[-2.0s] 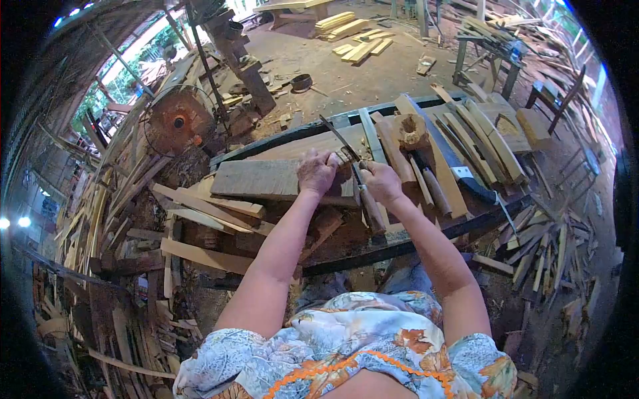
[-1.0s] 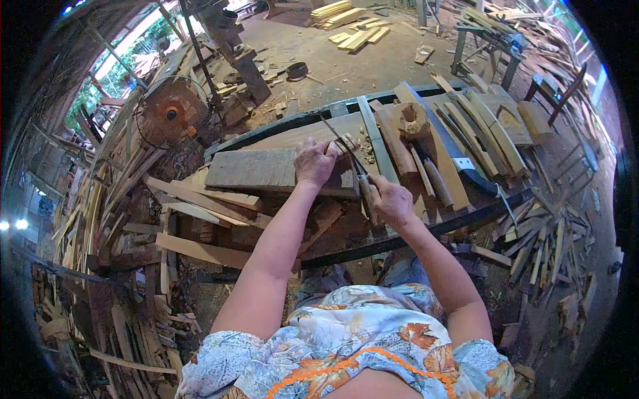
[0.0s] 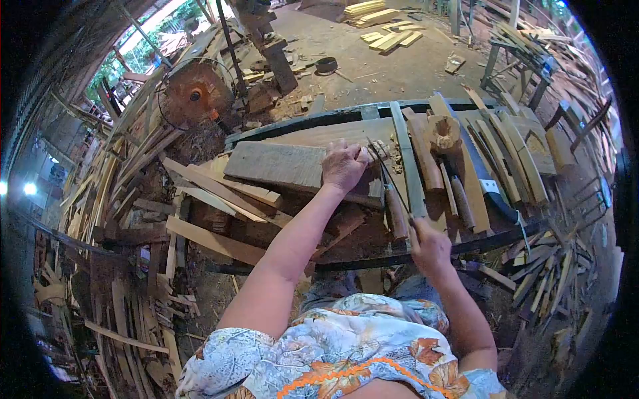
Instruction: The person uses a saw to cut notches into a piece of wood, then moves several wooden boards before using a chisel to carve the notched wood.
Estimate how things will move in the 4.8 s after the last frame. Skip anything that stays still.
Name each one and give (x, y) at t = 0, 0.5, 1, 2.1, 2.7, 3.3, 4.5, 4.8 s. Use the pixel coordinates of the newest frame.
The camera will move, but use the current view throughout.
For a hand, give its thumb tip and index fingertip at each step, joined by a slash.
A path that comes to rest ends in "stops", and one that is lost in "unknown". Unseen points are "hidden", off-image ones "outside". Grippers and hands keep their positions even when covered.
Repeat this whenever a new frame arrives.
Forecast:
long thin metal file: (393, 186) (398, 199) (377, 152) (378, 151) (380, 157) (389, 172) (380, 155) (379, 157)
right hand: (411, 229)/(413, 223) (415, 243)/(417, 236) (396, 194)/(398, 193) (398, 188)/(396, 187) (397, 194)/(399, 192) (406, 212)/(408, 213) (398, 206)/(400, 200) (395, 201)/(396, 195)

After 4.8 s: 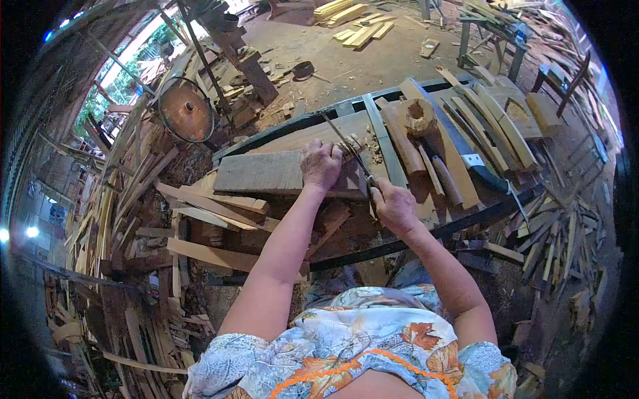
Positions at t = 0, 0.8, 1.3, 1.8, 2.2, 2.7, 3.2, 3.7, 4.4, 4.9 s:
long thin metal file: (350, 150) (356, 164) (374, 187) (344, 144) (352, 157) (374, 183) (355, 160) (342, 143) stops
right hand: (373, 189)/(374, 184) (380, 204)/(384, 200) (397, 227)/(397, 218) (367, 179)/(367, 175) (377, 191)/(382, 189) (398, 221)/(397, 216) (379, 200)/(383, 195) (365, 172)/(365, 170) (370, 177)/(368, 175) (371, 176)/(369, 174)

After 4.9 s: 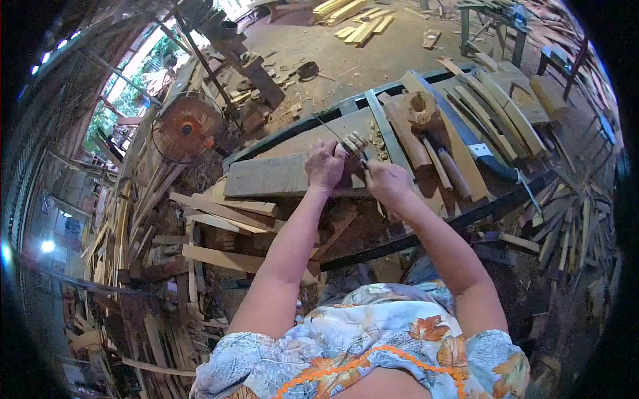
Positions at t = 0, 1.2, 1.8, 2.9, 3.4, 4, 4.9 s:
long thin metal file: (344, 143) (377, 175) (349, 153) (359, 170) (343, 151) (343, 150) (352, 161)
right hand: (375, 173)/(373, 172) (406, 213)/(409, 210) (374, 190)/(380, 189) (386, 209)/(391, 206) (370, 188)/(378, 186) (369, 188)/(376, 185) (380, 195)/(386, 193)

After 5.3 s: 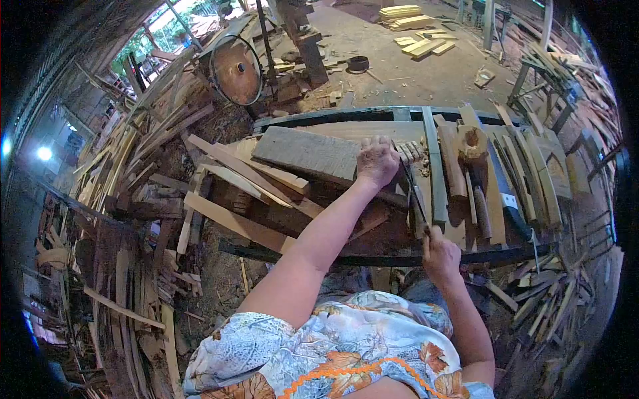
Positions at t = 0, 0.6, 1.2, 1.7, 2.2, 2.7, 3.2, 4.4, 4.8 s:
long thin metal file: (414, 194) (413, 190) (410, 182) (396, 149) (395, 149) (388, 131) (396, 148) (388, 168) (389, 160)
left hand: (391, 150)/(385, 145) (390, 151)/(385, 145) (390, 151)/(384, 145) (390, 151)/(384, 145) (387, 154)/(380, 149) (387, 156)/(379, 148) (386, 156)/(379, 149) (375, 156)/(368, 149) (376, 157)/(371, 152)
right hand: (426, 236)/(430, 232) (426, 239)/(430, 234) (423, 226)/(426, 224) (412, 187)/(417, 190) (412, 188)/(419, 191) (408, 157)/(413, 159) (413, 188)/(421, 191) (408, 209)/(411, 201) (407, 195)/(410, 188)

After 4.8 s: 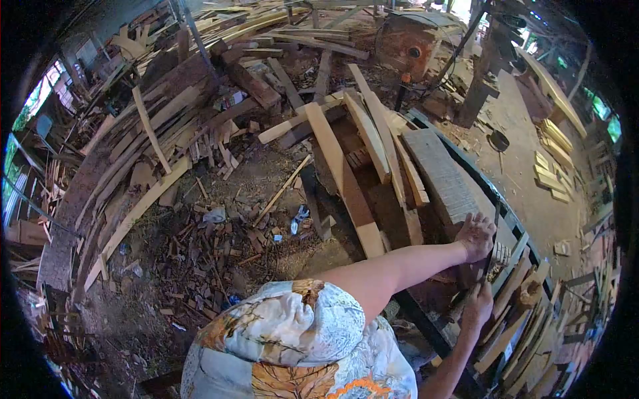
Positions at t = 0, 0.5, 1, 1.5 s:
long thin metal file: (491, 249) (482, 279) (478, 288) (486, 266)
right hand: (479, 284)/(481, 281) (465, 315)/(469, 311) (456, 325)/(461, 321) (466, 305)/(472, 300)

